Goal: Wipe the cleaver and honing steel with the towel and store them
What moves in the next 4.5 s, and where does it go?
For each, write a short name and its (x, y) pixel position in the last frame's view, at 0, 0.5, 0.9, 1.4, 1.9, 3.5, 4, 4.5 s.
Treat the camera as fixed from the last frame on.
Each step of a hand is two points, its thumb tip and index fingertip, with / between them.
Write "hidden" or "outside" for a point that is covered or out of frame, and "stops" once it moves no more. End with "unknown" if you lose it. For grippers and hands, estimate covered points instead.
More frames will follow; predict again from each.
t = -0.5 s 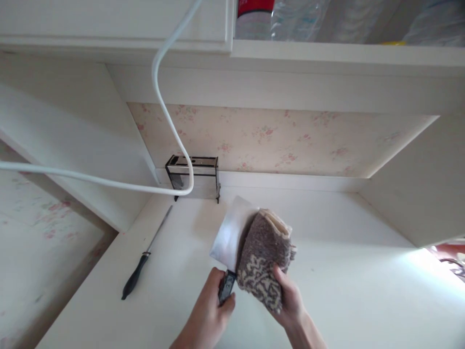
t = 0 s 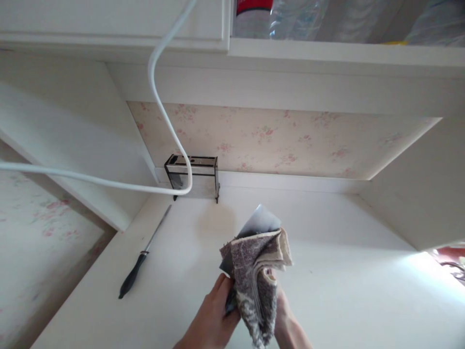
gray-brown patterned towel: (256, 265) (249, 271) (280, 257) (258, 266) (229, 278) (239, 266) (237, 275) (235, 285)
steel cleaver: (254, 227) (263, 227) (232, 277) (206, 255) (238, 222) (259, 229) (228, 270) (245, 233)
left hand: (241, 308)/(244, 289) (240, 312)/(248, 300) (201, 315)/(211, 297) (182, 297)/(201, 295) (218, 295)/(222, 313) (212, 303)/(229, 286) (211, 309)/(211, 306) (221, 297)/(225, 312)

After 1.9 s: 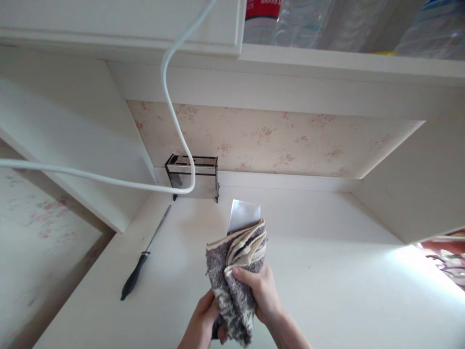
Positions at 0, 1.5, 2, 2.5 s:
gray-brown patterned towel: (235, 273) (244, 262) (243, 271) (241, 281)
steel cleaver: (243, 219) (262, 226) (234, 266) (250, 229)
left hand: (225, 290)/(229, 308) (218, 299)/(234, 282) (218, 305)/(218, 302) (228, 293)/(231, 307)
right hand: (236, 271)/(238, 248) (243, 248)/(241, 245) unknown

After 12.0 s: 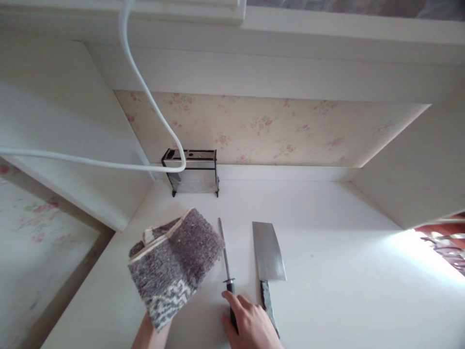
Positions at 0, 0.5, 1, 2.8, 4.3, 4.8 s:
gray-brown patterned towel: hidden hidden (282, 281) (350, 279) stops
steel cleaver: (268, 266) (268, 266) (268, 266) (268, 266) (267, 265) (274, 248)
metal knife rack: (192, 172) (192, 172) (192, 172) (213, 172) (251, 188) (251, 188)
right hand: (230, 316)/(222, 295) (233, 298)/(232, 281) (302, 259)/(306, 235) (239, 181)/(236, 157) (275, 320)/(268, 318) (288, 282)/(278, 282)

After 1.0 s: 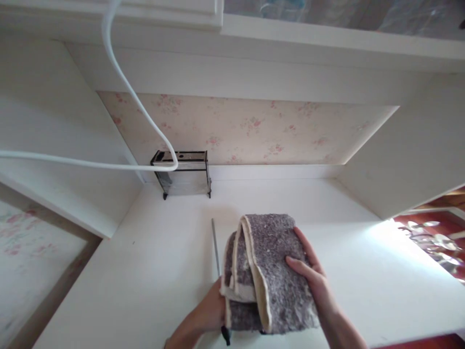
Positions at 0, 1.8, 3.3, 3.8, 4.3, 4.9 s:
gray-brown patterned towel: (269, 274) (329, 277) stops
steel cleaver: (259, 261) (259, 261) (260, 263) (265, 245) (298, 193) (287, 141)
metal knife rack: (182, 174) (204, 173) (242, 187) stops
right hand: (290, 253)/(294, 231) (229, 181)/(226, 158) (268, 315)/(261, 314) (277, 276)/(268, 277) (328, 176)/(360, 161) (333, 107)/(337, 109)

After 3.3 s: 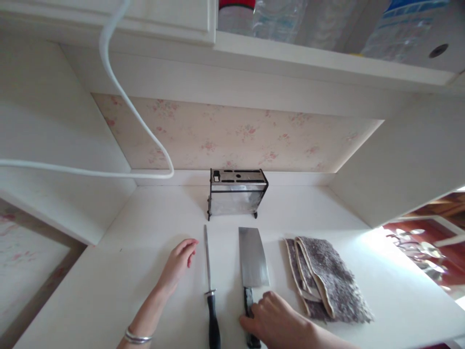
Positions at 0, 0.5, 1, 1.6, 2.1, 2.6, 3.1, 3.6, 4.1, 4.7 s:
steel cleaver: (252, 271) (256, 254) (287, 204) (278, 151) (281, 157) (279, 153) (278, 152) (278, 155) (265, 166) (263, 171)
left hand: (196, 243)/(198, 243) (194, 248)/(197, 248) (195, 250)/(198, 251) stops
right hand: (258, 328)/(251, 327) (268, 287)/(258, 288) (315, 188)/(344, 175) (321, 121)/(325, 123) (322, 126)/(326, 127) (321, 125)/(324, 126) (320, 121)/(323, 124) (318, 121)/(320, 126) (281, 142)/(285, 144) (257, 167)/(262, 166)

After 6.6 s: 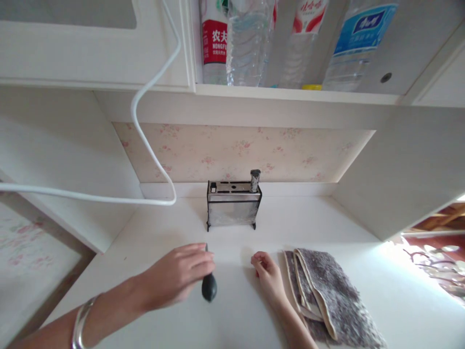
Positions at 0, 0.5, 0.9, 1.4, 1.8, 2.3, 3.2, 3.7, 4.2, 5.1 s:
steel cleaver: (254, 182) (254, 182) (254, 182) (254, 182) (254, 182) (254, 182) (254, 182) (258, 183) (307, 179) (320, 182)
black-handled honing steel: (209, 271) (189, 159) (203, 157) (213, 152) (228, 147) (234, 180) (234, 184) (236, 186) (283, 182) (295, 186)
metal knife rack: (233, 205) (233, 205) (233, 205) (233, 205) (233, 205) (233, 205) (233, 205) (236, 206) (279, 201) (287, 204)
left hand: (204, 273)/(216, 276) (190, 157)/(183, 151) (204, 152)/(198, 149) (215, 145)/(209, 144) (233, 143)/(227, 143) (240, 177)/(234, 179) (212, 173)/(211, 170) (211, 202)/(217, 197) (260, 200)/(259, 192) (232, 242)/(236, 243)
right hand: (254, 258)/(253, 261) (253, 260)/(252, 264) (253, 260)/(252, 264) (252, 260)/(251, 265) (252, 261)/(251, 265) (252, 260)/(251, 264) (263, 228)/(262, 226) (258, 200)/(255, 191) (305, 199)/(302, 190) (323, 219)/(319, 215)

